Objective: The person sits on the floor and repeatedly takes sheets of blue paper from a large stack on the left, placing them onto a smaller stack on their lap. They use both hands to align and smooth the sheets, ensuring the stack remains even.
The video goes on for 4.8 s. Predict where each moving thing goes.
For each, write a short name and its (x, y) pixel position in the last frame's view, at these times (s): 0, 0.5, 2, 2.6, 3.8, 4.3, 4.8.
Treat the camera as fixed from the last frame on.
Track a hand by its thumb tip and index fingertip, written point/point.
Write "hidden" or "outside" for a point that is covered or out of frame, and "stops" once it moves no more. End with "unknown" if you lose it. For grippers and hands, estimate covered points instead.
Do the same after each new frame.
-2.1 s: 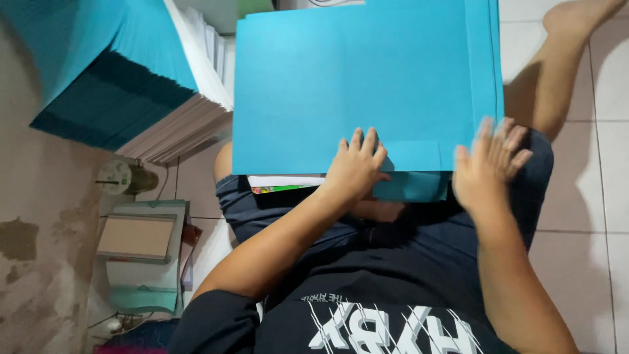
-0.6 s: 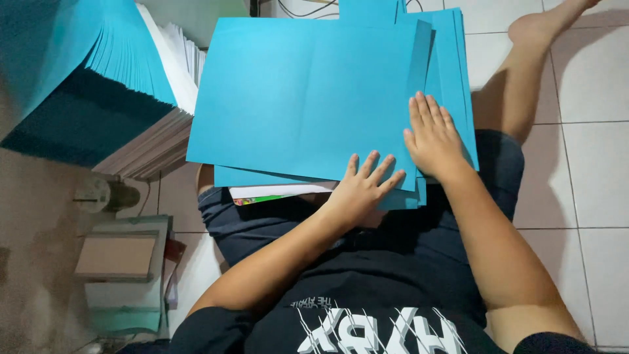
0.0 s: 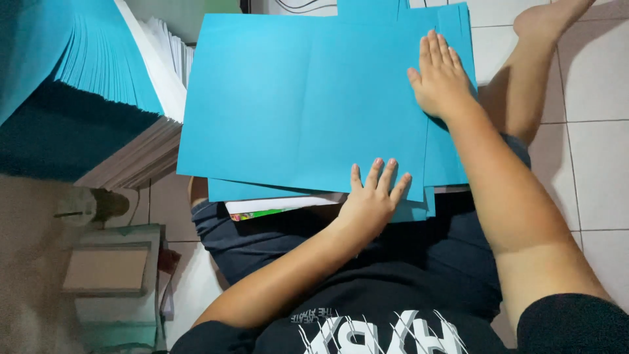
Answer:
blue paper folder sheet: (308, 103) (307, 101) (339, 113) (346, 114) (340, 121) (332, 127) (344, 125)
left hand: (384, 206)/(408, 175) (395, 193)/(416, 170) (303, 108)/(285, 80) (301, 103)/(279, 79) (315, 136)/(299, 107) (298, 114)/(285, 85) (324, 200)/(318, 148)
right hand: (411, 71)/(425, 40) (438, 114)/(438, 89) (370, 112)/(382, 76) (395, 98)/(408, 66) (363, 114)/(372, 74) (359, 75)/(369, 43) (411, 116)/(428, 92)

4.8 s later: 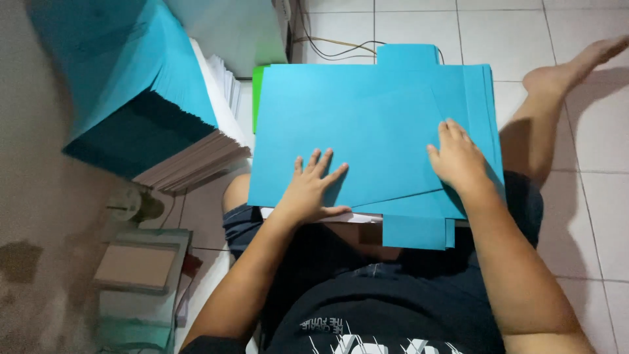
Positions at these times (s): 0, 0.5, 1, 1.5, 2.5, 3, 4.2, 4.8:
blue paper folder sheet: (369, 152) (396, 146) (256, 77) (89, 76) (106, 100) (129, 54) stops
blue paper folder sheet: (354, 87) (354, 87) (354, 87) (354, 87) (354, 87) (354, 87) (376, 142) (377, 133)
left hand: (348, 213)/(347, 166) (347, 220)/(342, 175) (207, 200)/(216, 182) (27, 110)/outside (88, 140)/(53, 132) (381, 224)/(387, 192) (387, 193)/(398, 180) (400, 205)/(396, 180)
right hand: (430, 146)/(445, 128) (458, 123)/(456, 119) (312, 226)/(298, 168) (157, 72)/(102, 49) (154, 91)/(154, 73) (411, 226)/(405, 195) (401, 191)/(410, 160) (444, 171)/(472, 153)

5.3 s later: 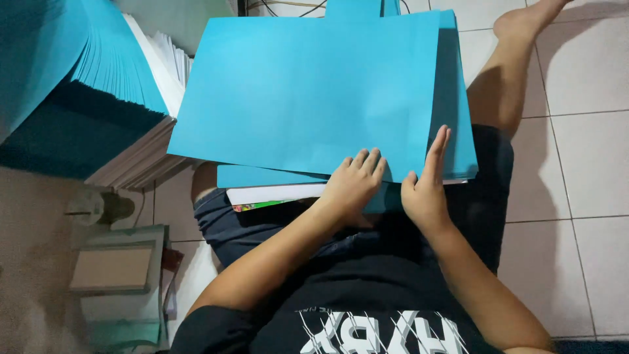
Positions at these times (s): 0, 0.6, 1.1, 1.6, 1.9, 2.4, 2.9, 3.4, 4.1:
blue paper folder sheet: (314, 93) (297, 100) (295, 95) (296, 97) (353, 147) (333, 115) (336, 120) stops
left hand: (366, 198)/(386, 161) (368, 203)/(388, 167) (374, 182)/(385, 163) (367, 188)/(389, 157) (331, 252)/(351, 238) (254, 108)/(225, 90) (350, 148)/(339, 111) (306, 118)/(288, 89) (335, 164)/(322, 130)
right hand: (416, 176)/(445, 126) (396, 138)/(403, 107) (393, 69)/(406, 41) (421, 85)/(422, 71) (471, 124)/(472, 103) (410, 108)/(420, 74) (366, 143)/(358, 116) (311, 116)/(308, 86) (391, 115)/(409, 84)

